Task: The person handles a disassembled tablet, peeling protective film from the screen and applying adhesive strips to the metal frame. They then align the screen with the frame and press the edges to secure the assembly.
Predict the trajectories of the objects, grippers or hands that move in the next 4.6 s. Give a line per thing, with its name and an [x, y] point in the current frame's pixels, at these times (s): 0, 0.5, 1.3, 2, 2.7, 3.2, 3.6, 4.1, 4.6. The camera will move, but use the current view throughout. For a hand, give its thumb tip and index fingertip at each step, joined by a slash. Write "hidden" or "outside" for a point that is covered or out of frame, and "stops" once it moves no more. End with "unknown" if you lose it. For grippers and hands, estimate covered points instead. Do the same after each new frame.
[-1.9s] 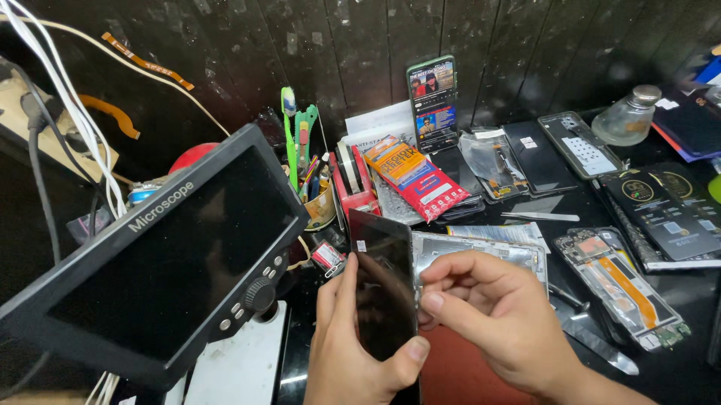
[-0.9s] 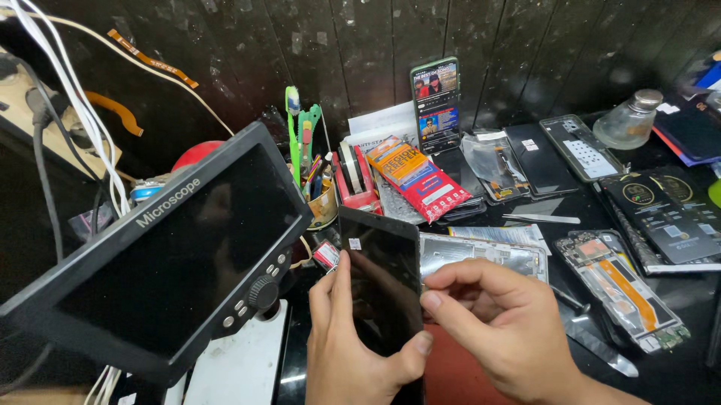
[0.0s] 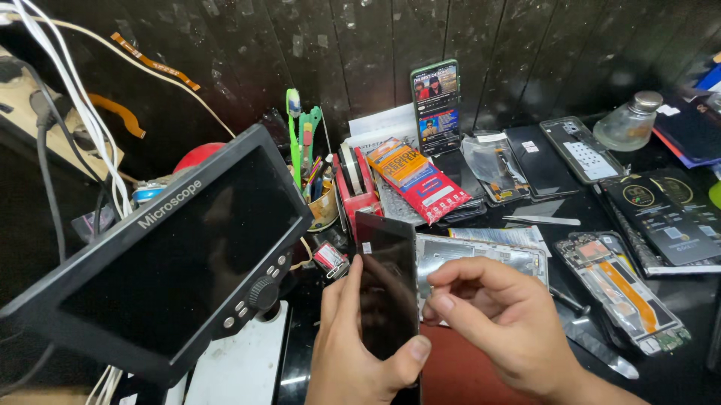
right hand: [438, 304]/[432, 281] [452, 302]/[446, 300] [436, 308]/[427, 287] [435, 308]/[429, 302] [434, 310]/[434, 297] [435, 309]/[434, 298] [434, 308]/[429, 297] [435, 309]/[429, 293] [433, 307]/[429, 290]

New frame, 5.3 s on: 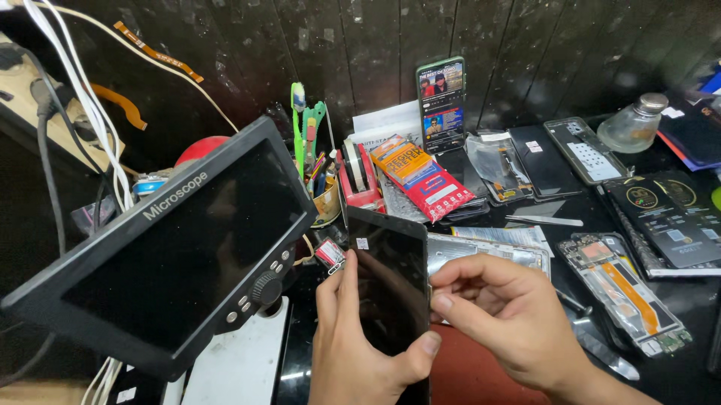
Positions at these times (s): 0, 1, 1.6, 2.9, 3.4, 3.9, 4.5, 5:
tablet with black screen: [392, 298] [393, 299] [392, 298] [385, 302] [375, 302] [362, 294] [363, 301] [363, 300]
tiny thin metal strip: hidden hidden hidden hidden [510, 283] [501, 289] [493, 296] [490, 300]
left hand: [431, 343]/[349, 254] [436, 344]/[348, 252] [435, 343]/[348, 252] [423, 338]/[347, 250] [410, 338]/[353, 244] [390, 343]/[358, 248] [390, 343]/[370, 252] [389, 340]/[380, 286]
right hand: [438, 305]/[434, 286] [440, 305]/[436, 292] [440, 302]/[437, 287] [477, 295]/[467, 285] [517, 277]/[510, 274] [507, 286]/[498, 279] [501, 292]/[491, 287] [498, 296]/[489, 291]

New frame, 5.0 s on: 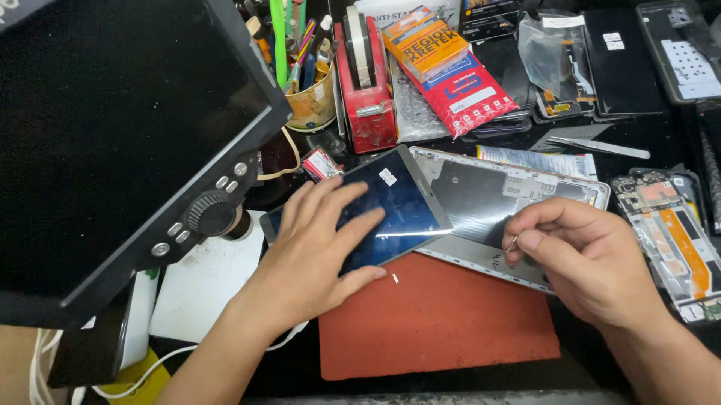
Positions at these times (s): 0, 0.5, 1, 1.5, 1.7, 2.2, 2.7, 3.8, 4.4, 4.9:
tiny thin metal strip: [513, 242] [506, 253] [478, 276] [444, 305] [450, 302] [462, 296] stops
left hand: [381, 274]/[377, 212] [377, 270]/[381, 281] [399, 278]/[396, 288] [434, 300]/[424, 299] [439, 300]/[433, 296] [457, 299]/[459, 294] [456, 293]/[460, 297] [458, 294]/[461, 287] [463, 299]/[461, 292] [458, 299]/[462, 295]
right hand: [525, 238]/[514, 231] [518, 250]/[507, 242] [486, 273]/[475, 275] [452, 310]/[453, 308] [457, 303]/[458, 307] [469, 299]/[470, 308] [468, 301]/[466, 305] [470, 298]/[469, 299] [468, 299]/[471, 304] [468, 300]/[467, 305]

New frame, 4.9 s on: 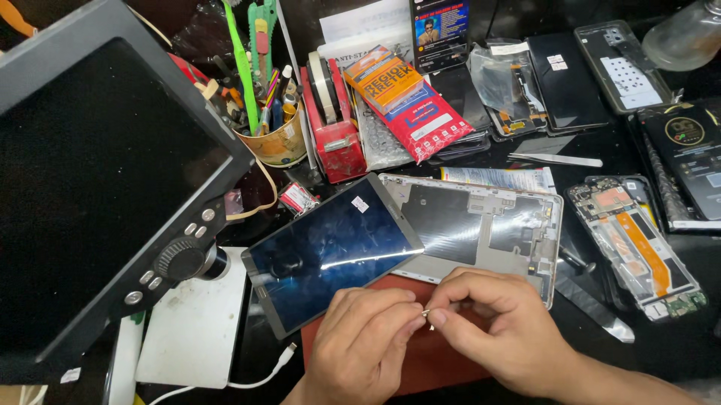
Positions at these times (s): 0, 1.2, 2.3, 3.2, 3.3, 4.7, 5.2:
tiny thin metal strip: [426, 313] [409, 315] [416, 312] stops
left hand: [415, 316]/[420, 311] [397, 317]/[403, 315] [402, 313]/[406, 315] [414, 319]/[414, 311] [413, 318]/[413, 313] [394, 317]/[399, 329] [403, 322]/[408, 330]
right hand: [432, 315]/[432, 321] [446, 307]/[441, 304] [451, 304]/[446, 302] [432, 321]/[431, 315] [431, 322]/[430, 316] [435, 318]/[428, 311] [432, 321]/[423, 313]

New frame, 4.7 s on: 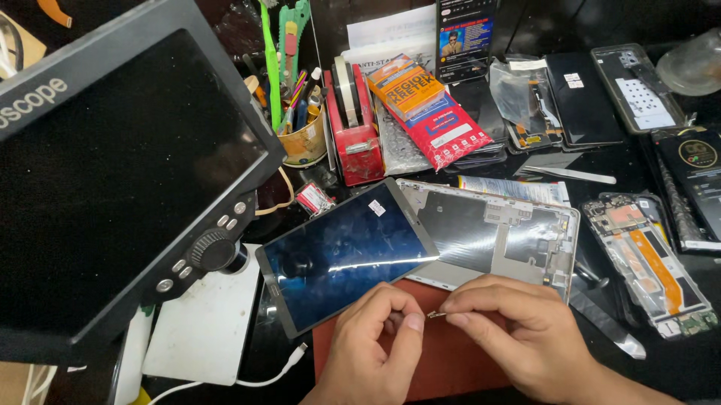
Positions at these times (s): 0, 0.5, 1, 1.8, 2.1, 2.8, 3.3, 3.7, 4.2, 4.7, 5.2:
tiny thin metal strip: [435, 315] [434, 318] [415, 298] [433, 313] [435, 314] [436, 318] [435, 321] [438, 317] [437, 316] [437, 319] [438, 322]
left hand: [414, 316]/[418, 328] [423, 322]/[428, 330] [395, 304]/[401, 315] [422, 316]/[430, 311] [426, 314]/[431, 314] [425, 313]/[434, 315] [425, 315]/[432, 320] [425, 317]/[435, 316] [433, 322]/[436, 320] [432, 322]/[438, 314] [424, 318]/[430, 316]
right hand: [454, 319]/[447, 312] [451, 322]/[442, 314] [471, 298]/[467, 290] [444, 320]/[445, 331] [442, 319]/[445, 332] [440, 320]/[444, 339] [442, 323]/[446, 343] [448, 321]/[451, 341] [445, 320]/[452, 342] [448, 324]/[453, 344] [446, 322]/[448, 340]

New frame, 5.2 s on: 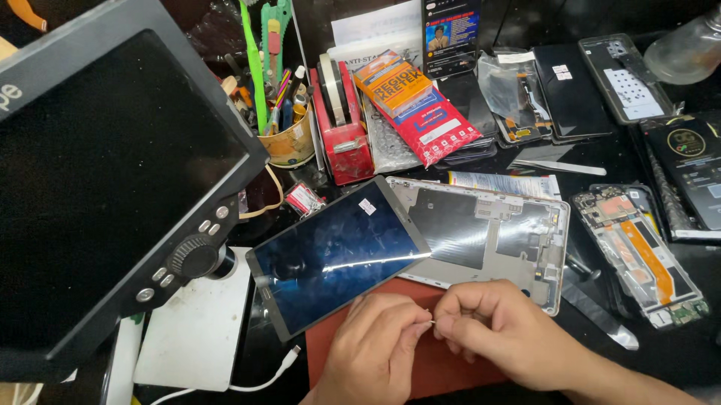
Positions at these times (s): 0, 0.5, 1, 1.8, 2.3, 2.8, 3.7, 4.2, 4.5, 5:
silver tablet back cover: [470, 240] [470, 240] [470, 240] [470, 240] [470, 240] [472, 247] [594, 198] [519, 239] [518, 246] [509, 283]
tiny thin metal strip: [431, 323] [432, 321] [432, 320] [490, 254] [514, 236] hidden hidden hidden hidden hidden
left hand: [417, 320]/[423, 318] [417, 322]/[421, 314] [418, 321]/[424, 316] [386, 297]/[379, 302] [390, 309]/[361, 234] [376, 305]/[339, 208] [371, 306]/[343, 222] [359, 377]/[385, 333] unknown
right hand: [441, 322]/[443, 340] [442, 326]/[441, 330] [442, 326]/[439, 328] [498, 262]/[492, 258] [527, 238]/[524, 238] [538, 221]/[535, 222] [699, 170]/[695, 163] [612, 195]/[611, 187] [592, 199]/[587, 194] [579, 219]/[571, 215]

